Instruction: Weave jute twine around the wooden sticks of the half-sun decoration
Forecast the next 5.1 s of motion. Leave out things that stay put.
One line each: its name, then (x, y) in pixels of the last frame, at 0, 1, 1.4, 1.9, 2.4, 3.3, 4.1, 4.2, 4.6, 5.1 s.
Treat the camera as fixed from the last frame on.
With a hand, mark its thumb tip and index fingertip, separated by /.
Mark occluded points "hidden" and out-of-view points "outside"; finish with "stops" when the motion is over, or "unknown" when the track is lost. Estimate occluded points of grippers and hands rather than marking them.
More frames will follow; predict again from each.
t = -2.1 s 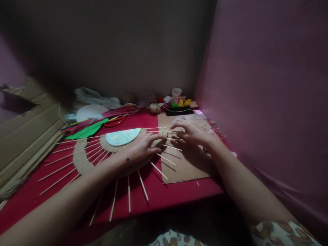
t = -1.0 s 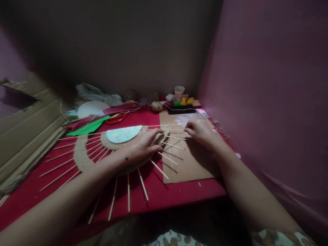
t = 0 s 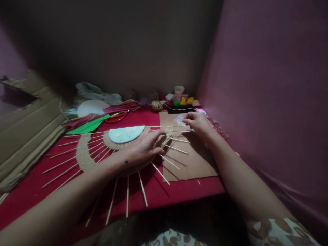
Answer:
strand of jute twine: (183, 120) (178, 125) (184, 121) (187, 120) (170, 133) (174, 142) (185, 133) (184, 136) (179, 144) (162, 137)
left hand: (164, 149)/(167, 134) (163, 140)/(165, 128) (163, 140)/(165, 128) (163, 143)/(165, 132) (163, 147)/(168, 132) (161, 146)/(165, 131) (161, 147)/(165, 131) (161, 146)/(165, 130) (161, 142)/(164, 126) (162, 145)/(165, 133)
right hand: (183, 120)/(185, 122) (179, 125)/(178, 127) (185, 122)/(185, 124) (187, 121)/(186, 124) (173, 135)/(167, 136) (181, 145)/(171, 145) (188, 136)/(184, 138) (186, 139)/(181, 141) (182, 146)/(176, 148) (164, 141)/(160, 146)

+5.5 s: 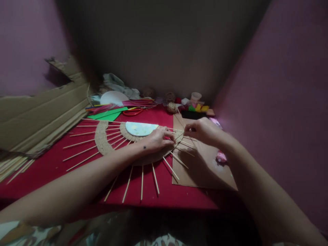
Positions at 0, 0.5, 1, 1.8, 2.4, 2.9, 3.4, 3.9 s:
ball of jute twine: (172, 107) (165, 111) (167, 113) stops
strand of jute twine: (183, 131) (197, 131) (186, 106) (182, 124) (182, 129) (182, 135) (178, 145) (177, 146)
left hand: (174, 142)/(175, 144) (172, 143)/(171, 146) (172, 144)/(172, 146) (177, 136)/(173, 138) (177, 142)/(175, 145) (178, 147)/(174, 152) (178, 148)/(173, 153) (176, 156)/(168, 158)
right hand: (185, 133)/(185, 136) (205, 130)/(205, 132) (196, 106)/(193, 103) (186, 131)/(183, 132) (188, 133)/(182, 132) (188, 138)/(189, 139) (182, 148)/(177, 148) (181, 146)/(177, 146)

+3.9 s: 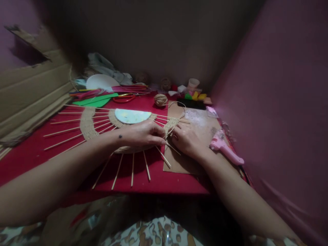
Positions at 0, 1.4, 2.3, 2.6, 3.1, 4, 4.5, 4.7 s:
strand of jute twine: (169, 134) (179, 139) (146, 128) (144, 128) (166, 178) (150, 194) (116, 143) (112, 140)
left hand: (166, 143)/(159, 146) (172, 145)/(173, 147) (145, 130)/(140, 137) (145, 130)/(140, 139) (150, 186)/(157, 188) (132, 207)/(148, 196) (109, 146)/(109, 151) (107, 141)/(107, 144)
right hand: (174, 135)/(170, 134) (175, 137)/(169, 140) (171, 141)/(168, 144) (161, 147)/(154, 147) (157, 153)/(154, 153) (161, 152)/(162, 157) stops

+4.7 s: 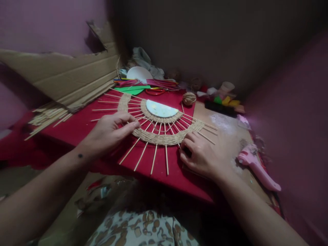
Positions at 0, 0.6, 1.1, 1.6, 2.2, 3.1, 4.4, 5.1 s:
half-sun stick and jute decoration: (160, 126) (156, 126) (156, 129) (156, 130) (157, 130) (152, 128) (155, 128) (158, 126)
strand of jute twine: (143, 125) (130, 128) (130, 160) (127, 173) (121, 167) (110, 121) (99, 146) (152, 128)
left hand: (140, 124)/(138, 127) (125, 127)/(125, 129) (119, 170)/(121, 177) (120, 173)/(122, 181) (111, 176)/(117, 174) (105, 114)/(103, 120) (91, 149)/(89, 157) (119, 116)/(120, 118)
right hand: (183, 149)/(183, 153) (162, 144)/(156, 146) (149, 147)/(147, 150) (150, 148)/(143, 149) (150, 147)/(148, 150) (149, 145)/(142, 143) (131, 134)/(133, 139) (178, 111)/(172, 110)

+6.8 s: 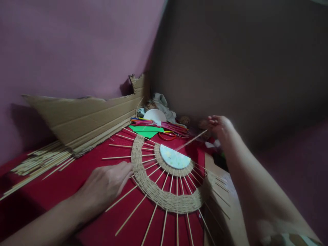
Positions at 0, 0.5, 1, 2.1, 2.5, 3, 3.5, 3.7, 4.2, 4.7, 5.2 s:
half-sun stick and jute decoration: (171, 178) (172, 179) (173, 180) (173, 181) (172, 176) (172, 176) (173, 177) (174, 178) (175, 179) (173, 183) (174, 189)
strand of jute twine: (190, 141) (203, 140) (207, 162) (131, 168) (125, 168) (122, 173) (115, 182) (117, 184) (113, 192) (139, 174) (134, 161)
right hand: (211, 113)/(213, 113) (256, 112)/(254, 116) (224, 144)/(221, 142) (147, 166)/(145, 164) (150, 162)/(146, 163) (152, 162)/(147, 163) (153, 161)/(149, 162) (154, 160)/(151, 162) (154, 160)/(149, 160) (153, 164)/(148, 165) (149, 176)/(146, 181)

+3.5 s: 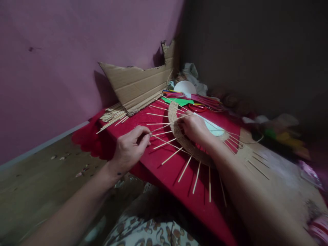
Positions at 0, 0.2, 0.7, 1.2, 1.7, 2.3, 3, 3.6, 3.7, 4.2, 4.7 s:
half-sun stick and jute decoration: (201, 140) (203, 141) (203, 142) (201, 144) (202, 147) (204, 150) (204, 154) (204, 156) stops
strand of jute twine: (156, 131) (157, 133) (155, 136) (173, 129) (168, 120) (157, 131) (145, 131) (154, 130) (159, 132) (161, 127) (151, 125)
left hand: (149, 136)/(151, 136) (149, 137)/(151, 136) (154, 132)/(149, 132) (161, 124)/(160, 127) (163, 128)/(163, 130) (150, 134)/(151, 136) (141, 137)/(141, 139) (148, 125)/(150, 128) (153, 124)/(155, 127) (157, 127)/(160, 128) (146, 126)/(147, 128)
right hand: (182, 124)/(179, 126) (184, 124)/(180, 126) (184, 124)/(179, 124) (183, 126)/(178, 127) (180, 134)/(177, 138) (177, 141)/(179, 143) (170, 145)/(174, 142) (168, 150)/(173, 147) (168, 154)/(174, 150) (168, 140)/(169, 141) (161, 131)/(160, 131)

